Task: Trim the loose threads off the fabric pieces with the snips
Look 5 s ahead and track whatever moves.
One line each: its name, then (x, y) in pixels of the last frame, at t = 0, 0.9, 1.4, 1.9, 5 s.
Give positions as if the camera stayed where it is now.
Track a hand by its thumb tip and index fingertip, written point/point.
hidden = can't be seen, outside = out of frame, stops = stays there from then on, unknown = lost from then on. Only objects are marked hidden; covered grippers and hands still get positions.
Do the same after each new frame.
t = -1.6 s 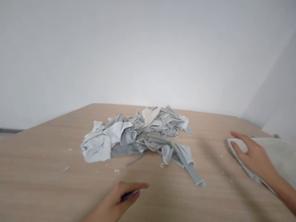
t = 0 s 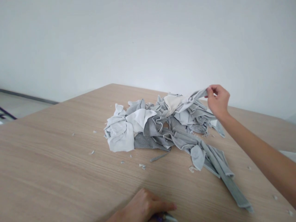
purple-handled thread snips: (166, 217) (143, 179) (254, 211) (234, 198) hidden
left hand: (156, 219)/(176, 211) (159, 179)/(159, 158) outside/(262, 165) (266, 203)/(253, 215) unknown
right hand: (208, 88)/(206, 89) outside outside unknown

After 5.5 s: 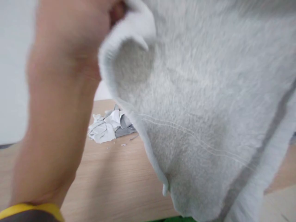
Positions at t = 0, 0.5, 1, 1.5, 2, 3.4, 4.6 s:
purple-handled thread snips: hidden (173, 114) (167, 132) (179, 191) hidden (165, 189) (199, 154)
light gray fleece fabric piece: hidden (187, 155) (188, 157) (188, 157) (192, 160) (192, 160) (193, 153)

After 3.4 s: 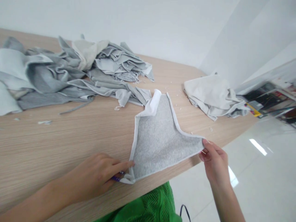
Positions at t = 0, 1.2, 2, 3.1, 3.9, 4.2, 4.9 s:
purple-handled thread snips: (120, 178) (171, 136) (166, 122) hidden (170, 127) (169, 128) (168, 126)
light gray fleece fabric piece: (160, 139) (162, 132) (163, 114) hidden (165, 114) (164, 118) (162, 133)
left hand: (109, 173)/(133, 166) (165, 138)/(181, 123) (181, 122)/(172, 132) unknown
right hand: (203, 140)/(201, 144) (187, 135)/(182, 137) unknown

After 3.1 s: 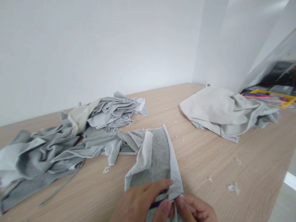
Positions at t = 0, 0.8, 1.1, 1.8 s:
light gray fleece fabric piece: hidden (158, 173) (158, 181) (158, 217)

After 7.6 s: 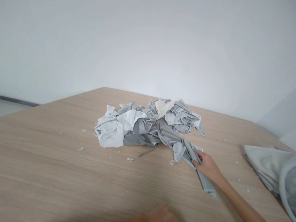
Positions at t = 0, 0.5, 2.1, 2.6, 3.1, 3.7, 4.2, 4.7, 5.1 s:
purple-handled thread snips: hidden hidden (175, 159) (198, 138) (192, 110) (188, 142) hidden (142, 161) (121, 159)
gray fabric piece with curled edges: (191, 152) (194, 154) (235, 141) (276, 164) outside hidden hidden (173, 217) (170, 211)
left hand: outside outside (191, 172)/(184, 147) (212, 146)/(198, 148) (205, 116)/(196, 118) (217, 159)/(169, 172) unknown
right hand: (193, 160)/(194, 151) (201, 158)/(199, 159) (278, 101)/(281, 95) outside outside unknown

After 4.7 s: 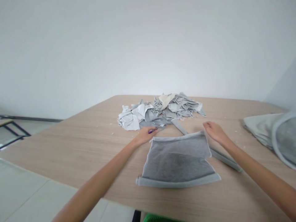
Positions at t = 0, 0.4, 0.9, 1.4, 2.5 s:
purple-handled thread snips: (154, 130) (139, 134) (141, 135) (142, 136) (148, 135)
left hand: (159, 129)/(157, 129) (146, 135)/(145, 133) (146, 136)/(146, 134) (148, 138)/(147, 135) (153, 136)/(153, 133)
right hand: (203, 121)/(203, 123) (171, 135)/(169, 132) (149, 140)/(150, 137) (151, 138)/(152, 135) (158, 125)/(158, 124)

